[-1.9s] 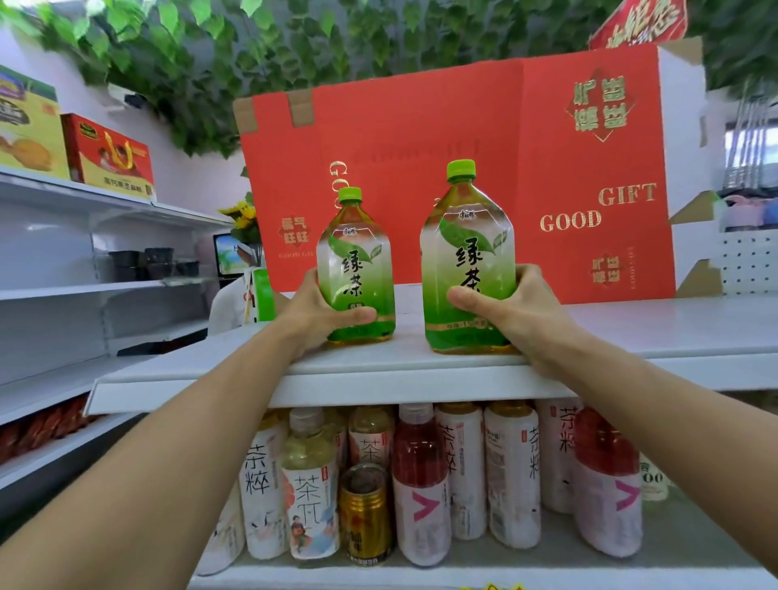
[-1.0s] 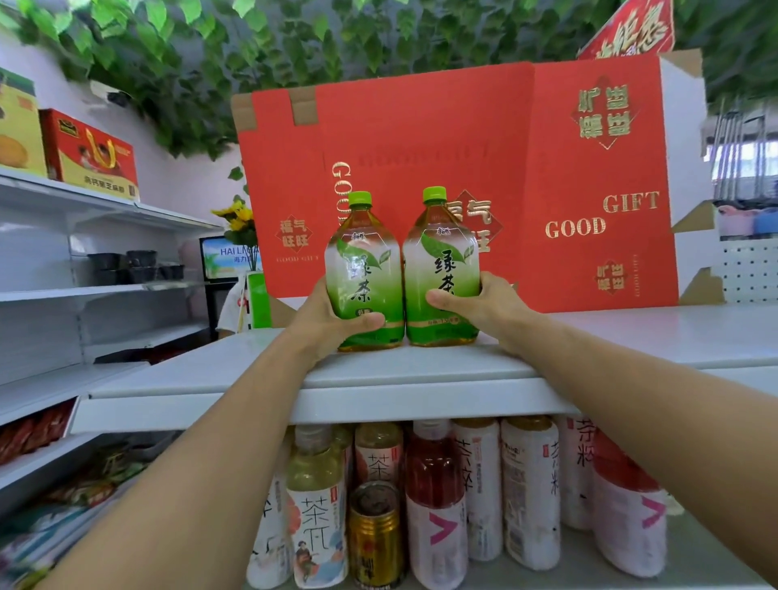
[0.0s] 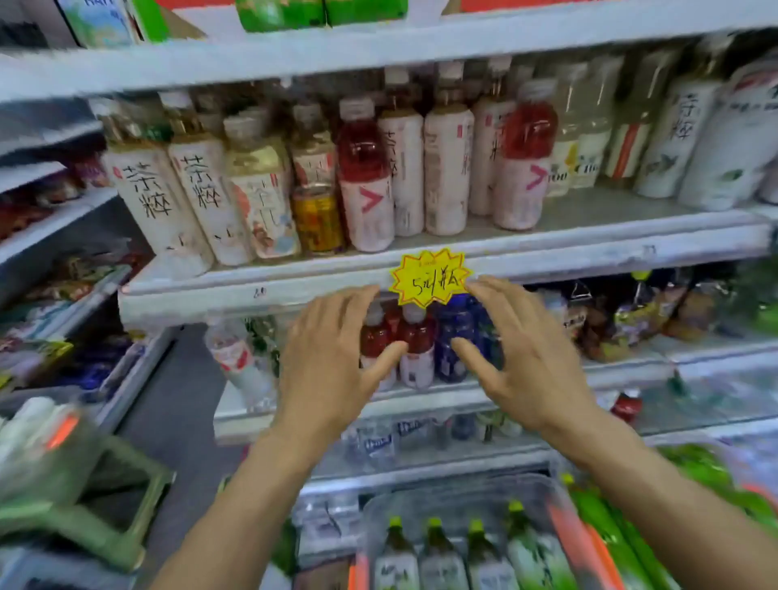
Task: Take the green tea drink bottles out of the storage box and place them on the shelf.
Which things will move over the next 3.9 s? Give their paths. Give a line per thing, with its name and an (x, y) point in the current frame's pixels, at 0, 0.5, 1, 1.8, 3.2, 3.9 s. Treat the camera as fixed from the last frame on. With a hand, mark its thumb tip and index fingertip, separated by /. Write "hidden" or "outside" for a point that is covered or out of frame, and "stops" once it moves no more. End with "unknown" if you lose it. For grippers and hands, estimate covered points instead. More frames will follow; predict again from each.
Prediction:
green tea bottle with green cap: (535, 555) (535, 555) (535, 555) (559, 574) (542, 296) outside
green tea bottle with green cap: (489, 566) (489, 566) (489, 566) (520, 577) (371, 298) outside
left hand: (401, 339)/(369, 291) (441, 538)/(407, 495) (492, 546)/(463, 529) (502, 528)/(493, 540) (327, 101)/(372, 158) outside
right hand: (458, 341)/(469, 290) (516, 530)/(517, 483) (521, 539)/(529, 514) (523, 530)/(527, 534) (572, 122)/(540, 191) outside

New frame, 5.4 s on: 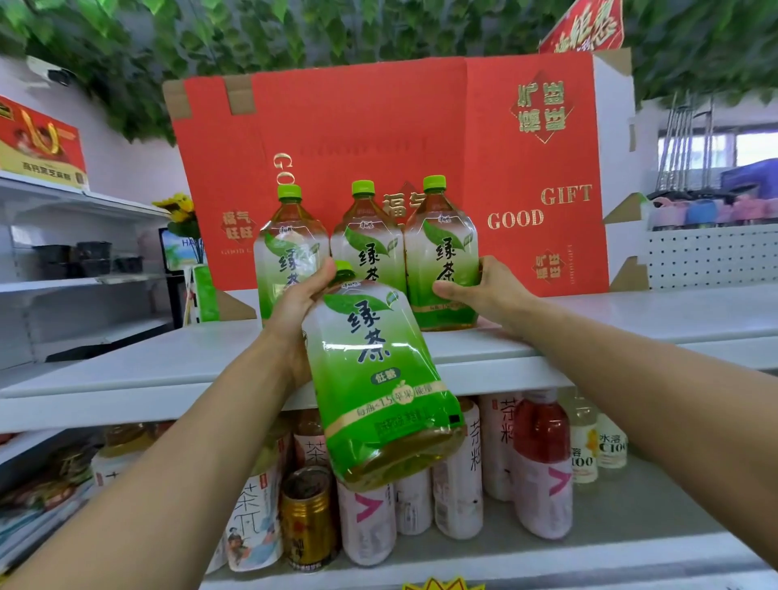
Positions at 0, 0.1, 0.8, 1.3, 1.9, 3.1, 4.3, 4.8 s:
green tea bottle with green cap: (379, 377) (380, 379) (493, 342) (564, 250) (519, 256) hidden hidden hidden
left hand: (337, 262)/(365, 273) (339, 260)/(368, 274) (400, 190)/(458, 226) (451, 305)/(415, 232) (454, 306)/(415, 236) outside outside outside
right hand: (430, 289)/(453, 282) (431, 288)/(453, 280) (463, 356)/(461, 330) (535, 256)/(566, 238) (500, 265)/(521, 264) outside outside outside

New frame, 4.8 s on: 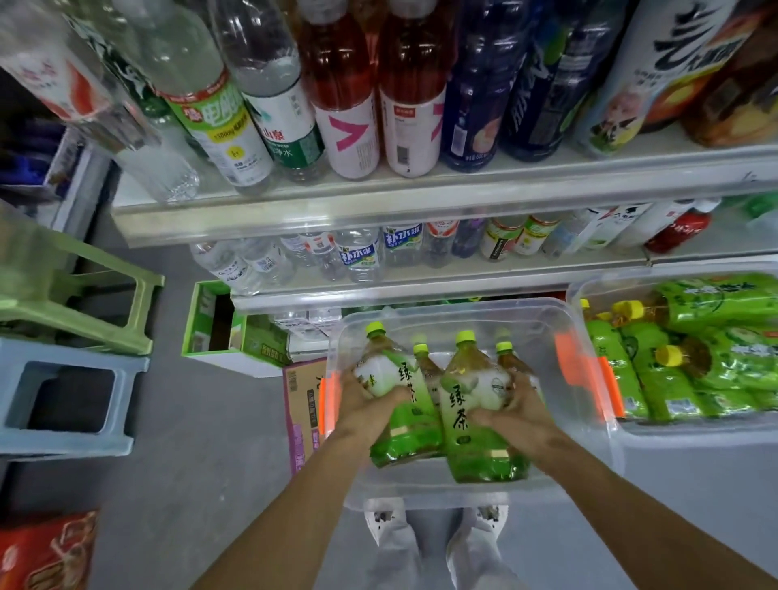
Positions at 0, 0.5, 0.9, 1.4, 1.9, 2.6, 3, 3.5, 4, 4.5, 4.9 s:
green tea bottle with green cap: (478, 414) (558, 381) hidden hidden hidden hidden hidden hidden hidden hidden hidden
green tea bottle with green cap: (396, 401) (371, 338) hidden hidden hidden hidden hidden hidden hidden hidden hidden
left hand: (411, 393)/(362, 366) (389, 297)/(364, 259) unknown
right hand: (468, 421)/(497, 375) (528, 320)/(515, 294) unknown

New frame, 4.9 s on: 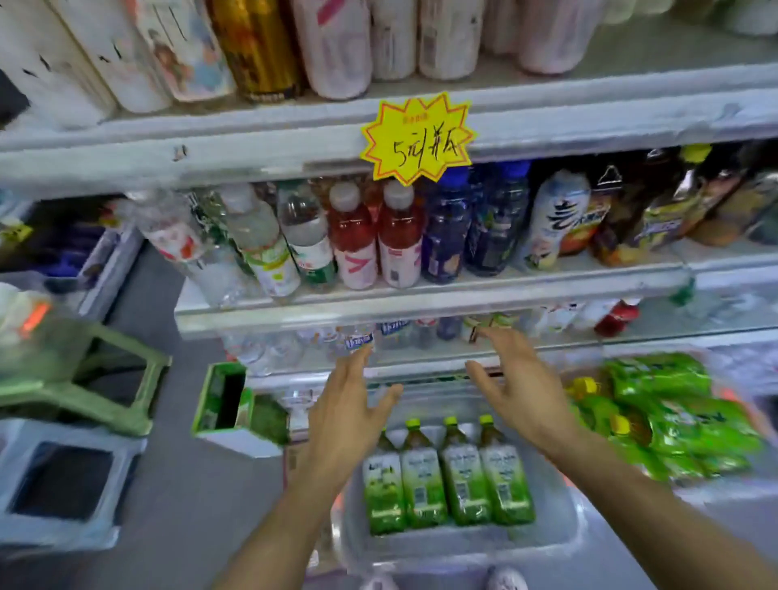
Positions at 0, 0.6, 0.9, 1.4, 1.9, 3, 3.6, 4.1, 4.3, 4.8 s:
green tea bottle with green cap: (506, 476) (506, 476) (499, 471) (505, 475) (507, 452) (688, 26) hidden outside outside outside
green tea bottle with green cap: (422, 479) (422, 479) (421, 480) (424, 485) (431, 457) outside hidden hidden hidden hidden
left hand: (396, 382)/(365, 340) (439, 455)/(411, 433) (441, 456)/(402, 429) (443, 469)/(407, 427) (431, 450)/(404, 404) outside unknown
right hand: (468, 362)/(478, 324) (496, 467)/(511, 447) (479, 475)/(515, 438) (483, 478)/(514, 451) (506, 454)/(521, 412) outside unknown

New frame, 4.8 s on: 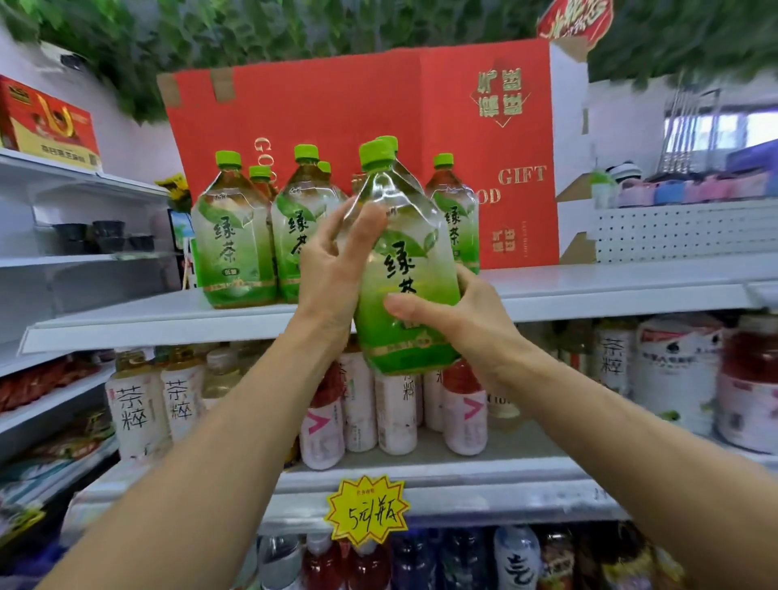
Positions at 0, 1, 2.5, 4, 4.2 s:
green tea bottle with green cap: (401, 268) (532, 219) (524, 218) stops
left hand: (391, 198)/(366, 209) (429, 279)/(389, 211) (447, 511)/(401, 464) outside outside
right hand: (386, 306)/(407, 273) (520, 238)/(542, 218) (494, 516)/(499, 457) outside outside

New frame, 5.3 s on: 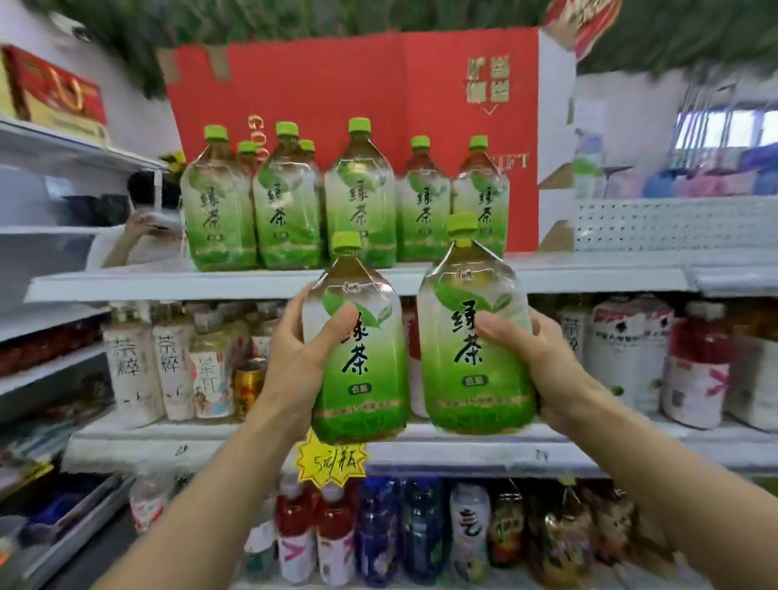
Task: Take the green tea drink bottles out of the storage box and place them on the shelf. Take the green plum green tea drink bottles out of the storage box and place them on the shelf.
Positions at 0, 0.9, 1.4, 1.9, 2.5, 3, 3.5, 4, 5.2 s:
green tea bottle with green cap: (475, 335) (433, 200) (434, 196) (434, 196) (434, 196) (434, 196) (434, 196) hidden hidden
green tea bottle with green cap: (355, 347) (360, 258) (382, 263) (547, 181) (514, 199) (509, 198) (532, 207) hidden hidden
left hand: (355, 314)/(334, 292) (352, 222)/(339, 224) (374, 226)/(351, 226) (473, 217)/(423, 147) (476, 247)/(440, 173) (478, 244)/(439, 177) (517, 387)/(468, 330) outside/(456, 525) outside
right hand: (477, 329)/(468, 315) (425, 191)/(438, 187) (393, 264)/(416, 220) (525, 209)/(543, 189) (500, 213)/(507, 205) (493, 227)/(523, 196) (546, 380)/(550, 332) outside/(545, 540) outside

